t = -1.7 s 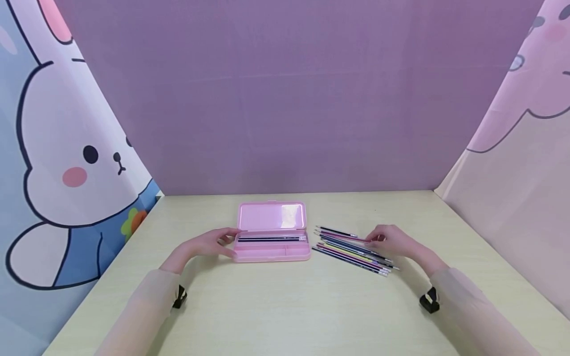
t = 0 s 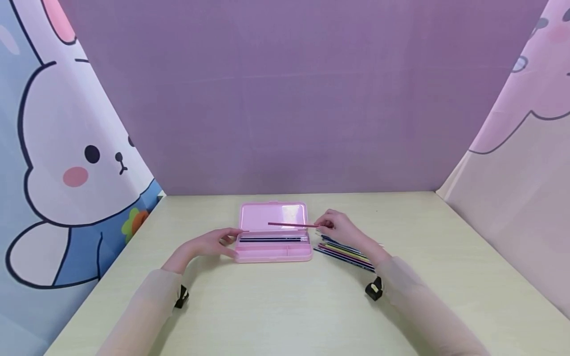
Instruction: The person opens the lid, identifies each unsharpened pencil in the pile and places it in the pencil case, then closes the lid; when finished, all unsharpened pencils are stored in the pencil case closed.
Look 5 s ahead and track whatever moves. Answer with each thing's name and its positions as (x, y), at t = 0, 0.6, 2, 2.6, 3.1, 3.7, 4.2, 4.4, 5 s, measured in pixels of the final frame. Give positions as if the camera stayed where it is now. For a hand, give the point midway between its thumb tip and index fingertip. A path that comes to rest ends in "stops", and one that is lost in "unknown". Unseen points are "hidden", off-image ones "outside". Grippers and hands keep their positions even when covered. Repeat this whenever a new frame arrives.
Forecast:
red striped unsharpened pencil: (298, 225) (277, 231) (271, 240) stops
right hand: (314, 228) (293, 232) (285, 243) (286, 241) (286, 233) (305, 227) (322, 230) (331, 230) (349, 238)

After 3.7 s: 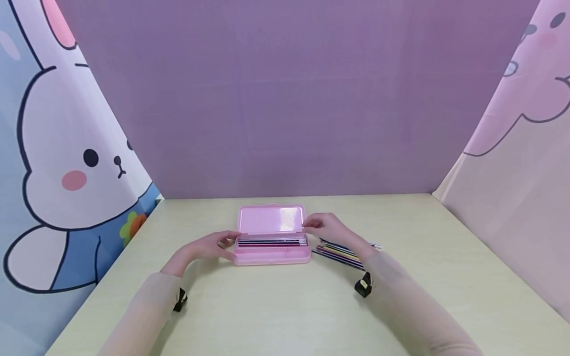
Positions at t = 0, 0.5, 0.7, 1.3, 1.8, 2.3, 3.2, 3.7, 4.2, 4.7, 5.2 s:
dark blue unsharpened pencil: hidden (353, 251) (353, 251) (353, 251) (353, 251) (353, 251) (353, 247) (351, 243) (347, 238) (331, 236) (314, 234)
right hand: (302, 229) (319, 232) (328, 232) (346, 240) (355, 247) (362, 252) (368, 254) (366, 247) (362, 239) (347, 237) (330, 236)

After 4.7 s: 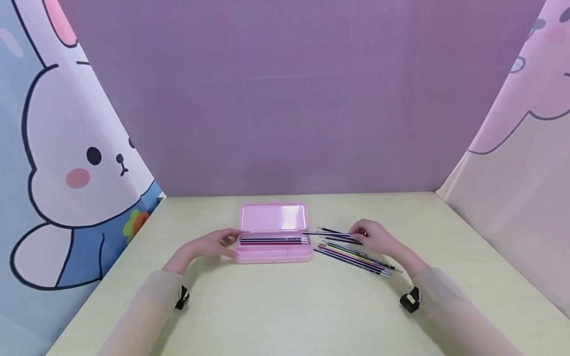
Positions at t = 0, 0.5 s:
dark blue unsharpened pencil: (333, 234) (316, 232)
right hand: (350, 236) (332, 235)

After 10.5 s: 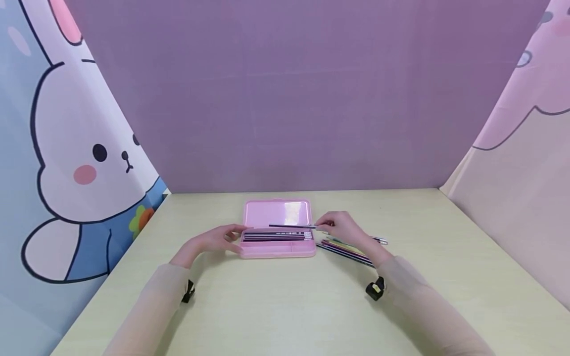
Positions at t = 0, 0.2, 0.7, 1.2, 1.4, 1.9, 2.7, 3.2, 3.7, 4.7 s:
black striped unsharpened pencil: (299, 226) (293, 227) (277, 231) (274, 235) stops
right hand: (315, 228) (308, 228) (293, 231) (288, 237) (288, 238) (287, 239) (290, 235) (301, 230) (315, 228) (343, 240)

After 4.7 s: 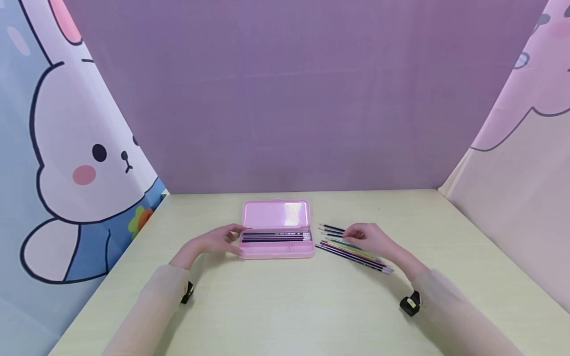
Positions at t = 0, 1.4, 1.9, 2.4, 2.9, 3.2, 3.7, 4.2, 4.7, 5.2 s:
red striped unsharpened pencil: (354, 255) (354, 255) (354, 252) (354, 248) (349, 243) (340, 238) (322, 230) (307, 226) (291, 228) (276, 233)
right hand: (343, 241) (362, 257) (366, 259) (369, 255) (367, 245) (358, 240) (340, 235) (325, 232) (308, 230) (294, 232)

